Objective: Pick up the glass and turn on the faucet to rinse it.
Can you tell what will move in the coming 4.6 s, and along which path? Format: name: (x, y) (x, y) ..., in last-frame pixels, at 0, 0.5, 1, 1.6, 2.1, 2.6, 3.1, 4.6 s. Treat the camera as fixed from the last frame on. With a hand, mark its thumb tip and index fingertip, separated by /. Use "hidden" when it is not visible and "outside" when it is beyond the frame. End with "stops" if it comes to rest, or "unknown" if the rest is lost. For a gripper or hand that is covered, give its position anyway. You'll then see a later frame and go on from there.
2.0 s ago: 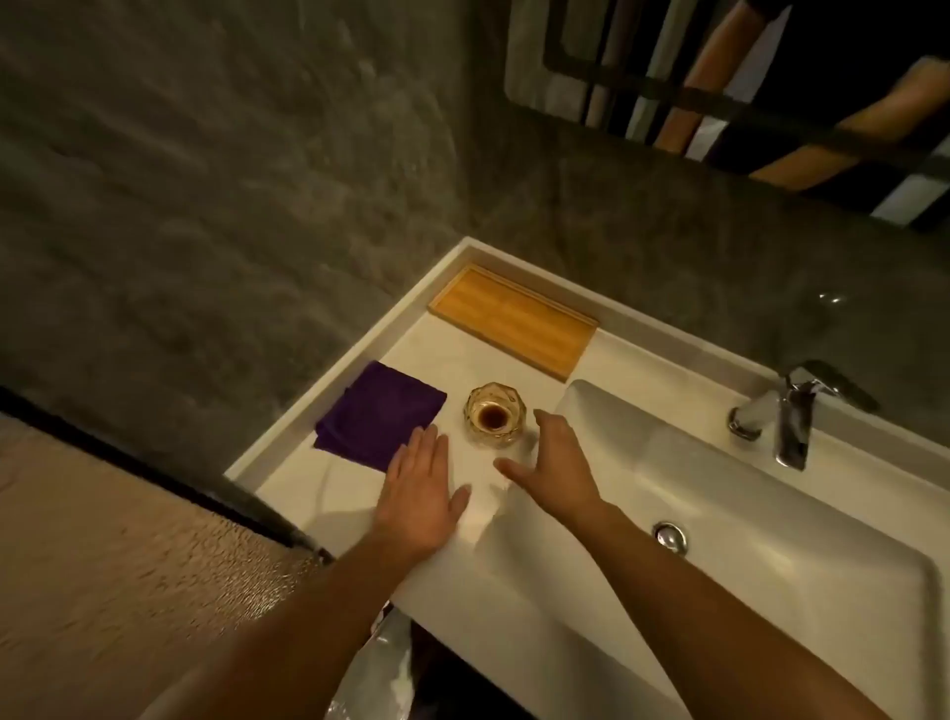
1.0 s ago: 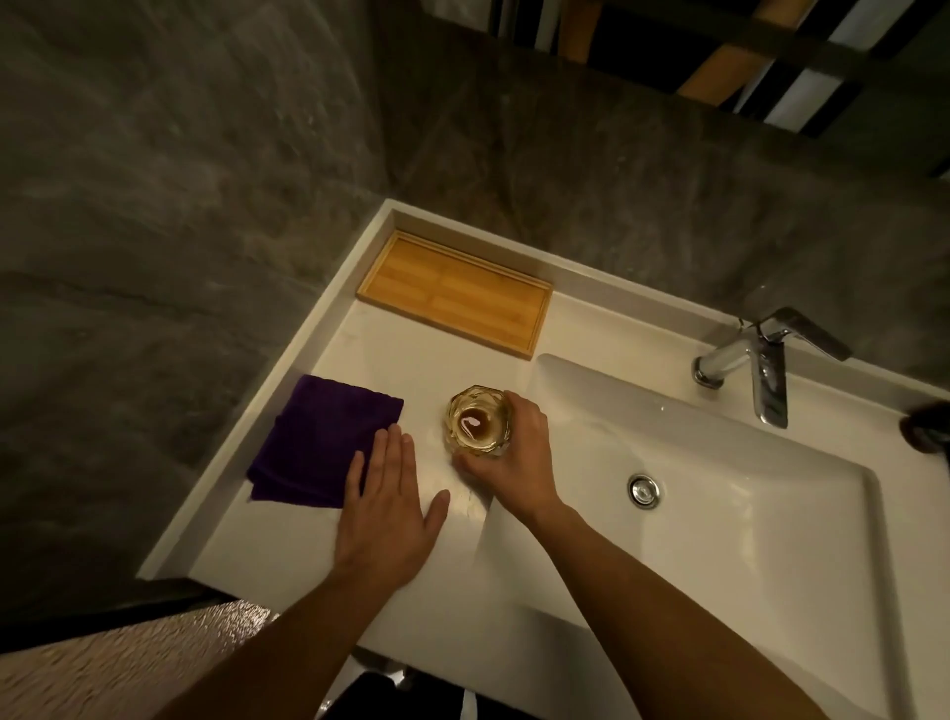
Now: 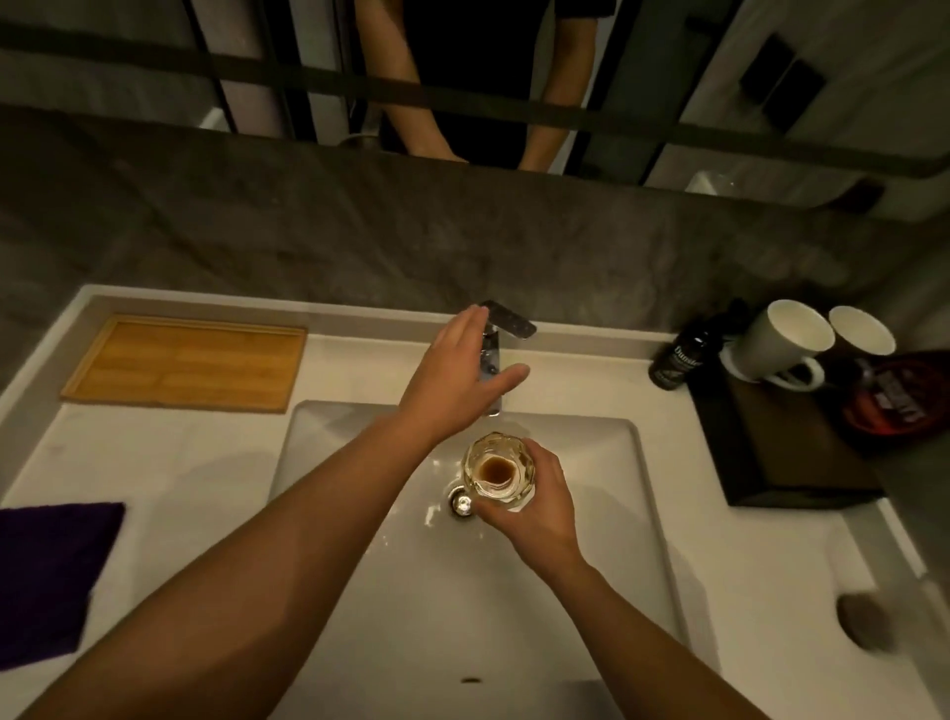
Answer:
faceted clear glass: (499, 469) (511, 451) (501, 457) (494, 467) (484, 463) (484, 459) (481, 470) (478, 468)
left hand: (525, 363)/(484, 304) (535, 326)/(502, 313) (520, 311)/(502, 314) (464, 453)/(480, 451) (459, 458)/(469, 456) (463, 444)/(468, 440) (454, 446)/(467, 448) (453, 418)/(478, 435)
right hand: (468, 505)/(513, 442) (494, 492)/(517, 425) (482, 499)/(504, 429) (471, 504)/(503, 435) (468, 505)/(492, 432) (502, 442)/(486, 435) (505, 451)/(478, 451) (497, 423)/(472, 446)

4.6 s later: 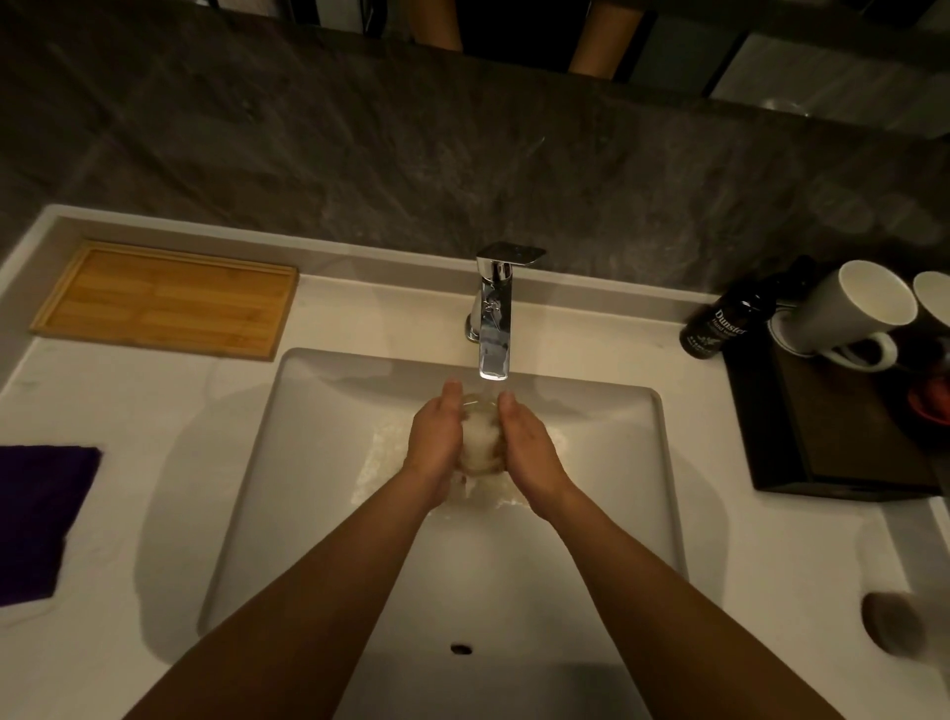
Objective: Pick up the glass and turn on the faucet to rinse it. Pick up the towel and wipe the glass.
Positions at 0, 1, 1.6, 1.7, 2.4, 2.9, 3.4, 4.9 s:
faceted clear glass: (479, 435) (490, 430) (483, 439) (477, 443) (473, 425) (466, 432) (458, 462) (312, 483)
left hand: (455, 378)/(483, 398) (478, 390)/(491, 415) (470, 406)/(490, 416) (470, 396)/(484, 414) (444, 393)/(474, 404) (441, 395)/(467, 409) (429, 416)/(453, 445) (289, 493)/(279, 443)
right hand: (504, 387)/(475, 410) (514, 393)/(487, 400) (503, 390)/(479, 414) (492, 394)/(477, 430) (526, 326)/(533, 256) (529, 360)/(542, 305) (477, 437)/(466, 445) (341, 464)/(324, 464)

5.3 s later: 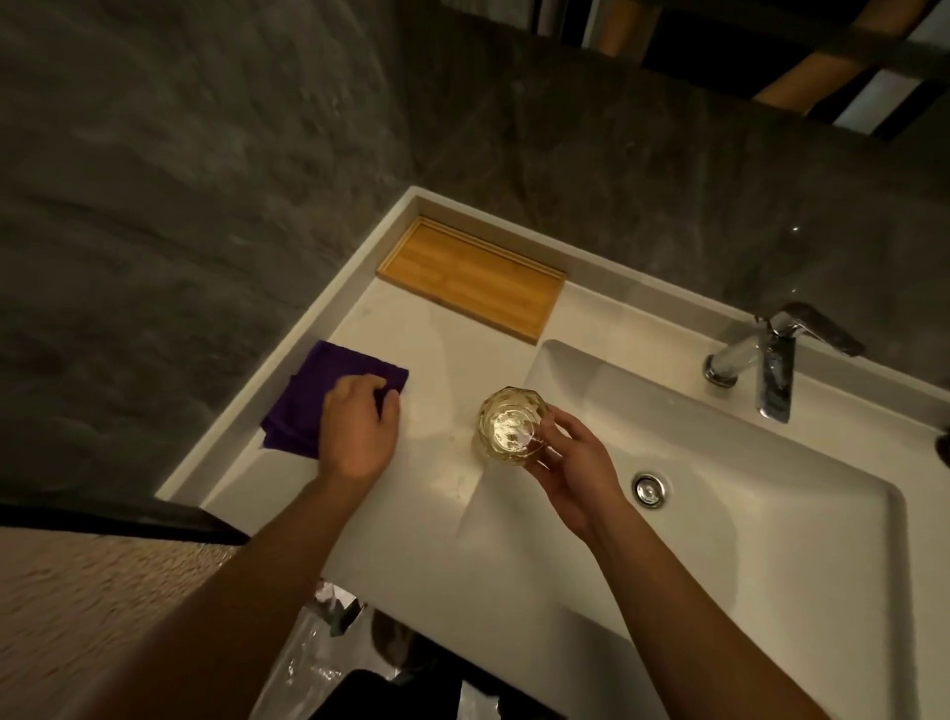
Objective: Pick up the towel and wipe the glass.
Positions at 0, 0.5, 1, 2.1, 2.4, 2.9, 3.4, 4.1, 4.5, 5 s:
faceted clear glass: (511, 425) (496, 426) (505, 424) (543, 433) (554, 423) (559, 415) (564, 449) (575, 411) (563, 409) (551, 410)
purple towel: (325, 392) (349, 419) (434, 386) (511, 413) (520, 407) (533, 381) (540, 409) (550, 372) (568, 362) (561, 364)
left hand: (389, 395)/(378, 387) (371, 383)/(361, 373) (432, 351)/(412, 357) (524, 408)/(517, 388) (519, 402)/(525, 368) (541, 402)/(523, 365) (555, 466)/(571, 421) (493, 382)/(522, 375) (547, 365)/(554, 353) (528, 359)/(574, 361)
right hand: (539, 421)/(535, 411) (522, 423)/(522, 416) (536, 418)/(531, 406) (561, 425)/(560, 410) (576, 415)/(571, 406) (576, 408)/(575, 398) (579, 417)/(566, 419) (604, 391)/(592, 387) (578, 390)/(571, 403) (567, 428)/(566, 370)

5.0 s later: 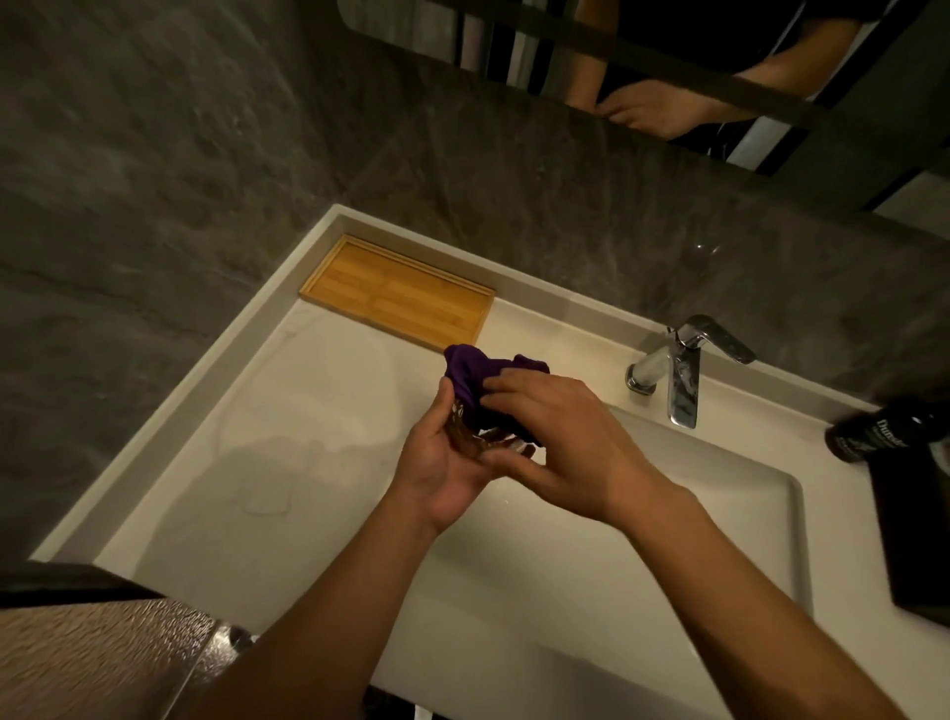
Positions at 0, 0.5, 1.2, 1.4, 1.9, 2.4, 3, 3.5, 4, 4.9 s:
faceted clear glass: (475, 430) (463, 451) (450, 437) (462, 428) (442, 422) (471, 405) (481, 397) (489, 393) (496, 402) (482, 391)
purple towel: (485, 383) (480, 412) (474, 427) (478, 450) (466, 439) (486, 423) (498, 429) (513, 436) (500, 442) (505, 434)
left hand: (450, 381)/(496, 380) (453, 381)/(505, 396) (425, 385)/(481, 403) (446, 384)/(471, 394) (440, 371)/(486, 388) (457, 378)/(491, 374) (489, 389)/(488, 353) (503, 391)/(499, 353) (476, 370)/(514, 384) (490, 386)/(496, 360)
right hand: (485, 451)/(483, 392) (497, 455)/(481, 425) (476, 445)/(473, 430) (483, 416)/(472, 435) (494, 432)/(472, 387) (486, 423)/(482, 378) (514, 409)/(503, 373) (528, 405)/(503, 387) (514, 429)/(489, 392) (515, 394)/(486, 384)

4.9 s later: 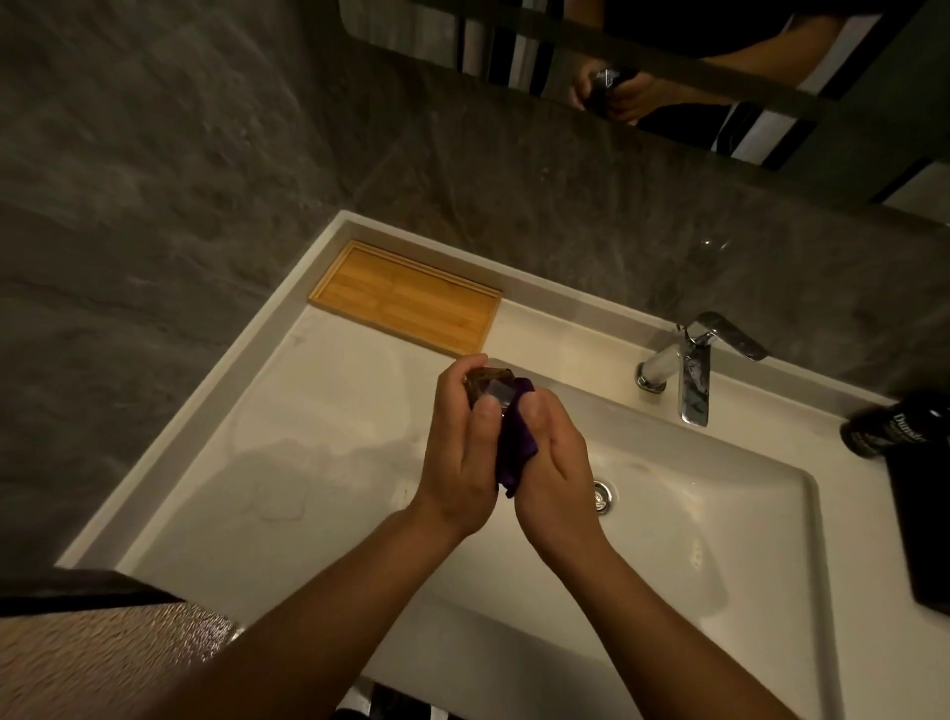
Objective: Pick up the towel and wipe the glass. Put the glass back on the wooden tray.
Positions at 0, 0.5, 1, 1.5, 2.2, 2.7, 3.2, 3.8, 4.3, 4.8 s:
faceted clear glass: (491, 393) (488, 409) (485, 433) (484, 447) (548, 412) (508, 381) (481, 403) (308, 385) (280, 399) (363, 353)
purple towel: (515, 436) (501, 449) (511, 434) (507, 429) (556, 375) (540, 372) (501, 397) (397, 381) (355, 422) (371, 444)
left hand: (500, 389)/(505, 362) (467, 374)/(511, 388) (502, 390)/(493, 376) (477, 390)/(482, 398) (538, 424)/(543, 439) (512, 399)/(528, 400) (485, 414)/(492, 427) (323, 410)/(313, 420) (290, 429)/(295, 431) (371, 393)/(376, 380)
right hand: (524, 397)/(496, 387) (508, 423)/(479, 395) (520, 375)/(486, 408) (533, 396)/(506, 401) (602, 379)/(571, 366) (539, 389)/(545, 348) (506, 364)/(465, 378) (378, 402)/(369, 377) (335, 417)/(326, 397) (388, 354)/(379, 373)

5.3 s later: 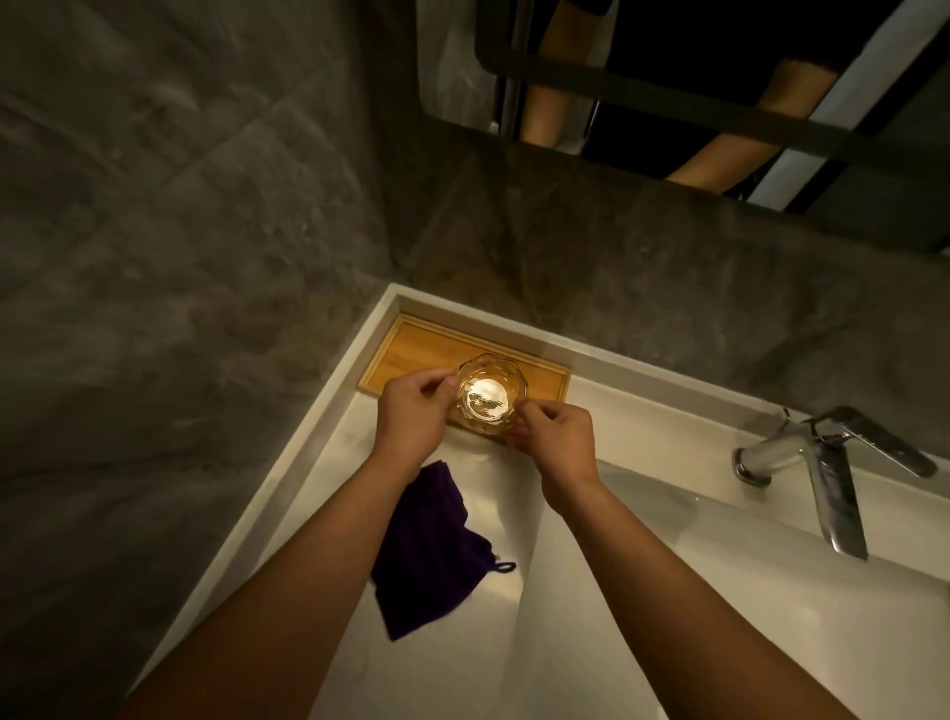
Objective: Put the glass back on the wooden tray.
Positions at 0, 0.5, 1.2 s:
faceted clear glass: (487, 393) (479, 372) (475, 376)
left hand: (452, 380)/(454, 368) (446, 353)/(446, 344) (443, 364)/(444, 353)
right hand: (518, 404)/(503, 415) (508, 371)/(493, 388) (503, 378)/(489, 402)

